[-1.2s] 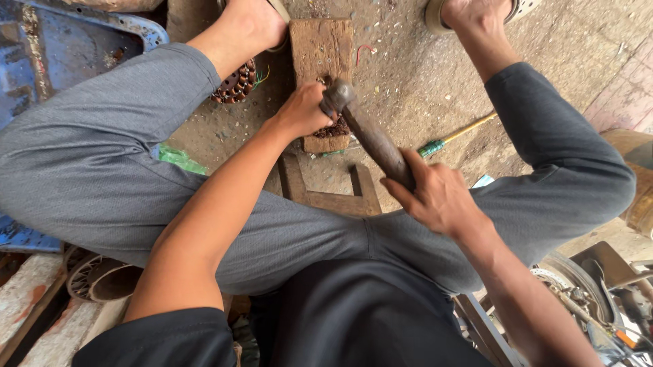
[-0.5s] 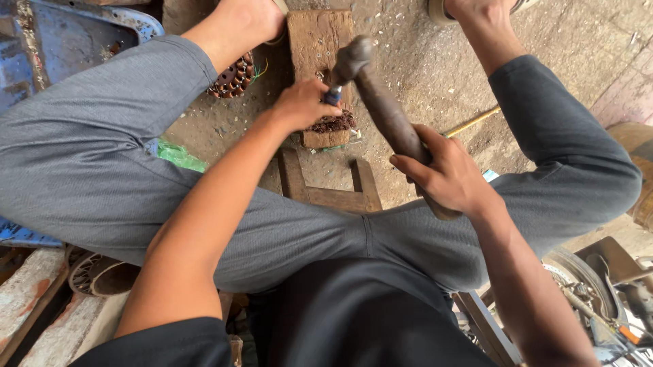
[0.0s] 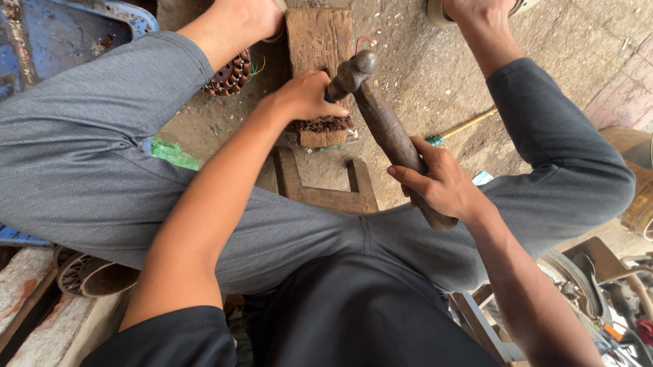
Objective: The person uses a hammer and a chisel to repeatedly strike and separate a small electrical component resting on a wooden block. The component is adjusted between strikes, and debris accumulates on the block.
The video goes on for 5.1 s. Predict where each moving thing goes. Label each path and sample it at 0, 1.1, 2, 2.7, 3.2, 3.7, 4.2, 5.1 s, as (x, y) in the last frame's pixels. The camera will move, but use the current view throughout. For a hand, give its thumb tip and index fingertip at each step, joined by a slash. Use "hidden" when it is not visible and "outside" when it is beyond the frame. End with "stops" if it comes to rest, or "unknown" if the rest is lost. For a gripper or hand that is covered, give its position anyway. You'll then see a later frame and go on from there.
ball-peen hammer with wooden handle: (389, 133) (391, 143) (380, 135) (453, 142) (378, 77) stops
blue-handled chisel: (332, 96) (333, 107) hidden (276, 20) (293, 101) (295, 105) (315, 77) (319, 80)
small stator with tangled copper windings: (325, 121) (325, 121) (325, 121) (325, 121) (322, 119) (320, 121) (346, 90) (345, 88)
worn wooden block: (319, 65) (319, 65) (319, 65) (319, 65) (319, 65) (319, 65) (342, 45) (340, 50)
left hand: (344, 112)/(328, 109) (340, 106)/(333, 114) (339, 113)/(330, 114) (303, 28)/(291, 43) (301, 117)/(291, 101) (308, 119)/(294, 112) (332, 79)/(318, 85) (345, 93)/(318, 93)
right hand: (392, 171)/(398, 161) (395, 181)/(400, 160) (403, 169)/(419, 160) (443, 162)/(449, 167) (333, 138)/(341, 95) (336, 116)/(338, 113) (356, 100)/(358, 73) (351, 94)/(360, 77)

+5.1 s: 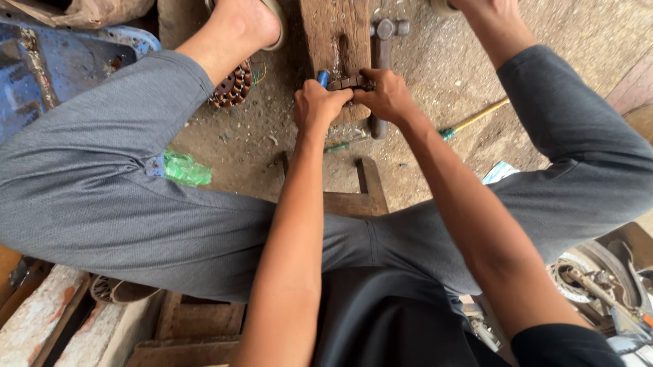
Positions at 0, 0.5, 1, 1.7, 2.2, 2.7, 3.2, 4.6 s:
ball-peen hammer with wooden handle: (381, 67) (381, 67) (381, 67) (381, 67) (381, 67) (381, 67) (381, 67) (461, 78)
blue-handled chisel: (322, 80) (329, 88) (312, 83) (380, 137) (369, 109) (363, 90) hidden (349, 86)
left hand: (350, 91)/(323, 93) (342, 112)/(323, 103) (330, 102)/(308, 99) (357, 145)/(360, 140) (317, 81)/(321, 47) (327, 89)/(340, 59) (355, 69)/(343, 85) (351, 87)/(356, 74)
right hand: (356, 92)/(364, 73) (359, 104)/(358, 76) (361, 96)/(361, 80) (373, 153)/(379, 130) (382, 127)/(372, 116) (379, 95)/(364, 89) (348, 62)/(346, 59) (439, 143)/(443, 127)

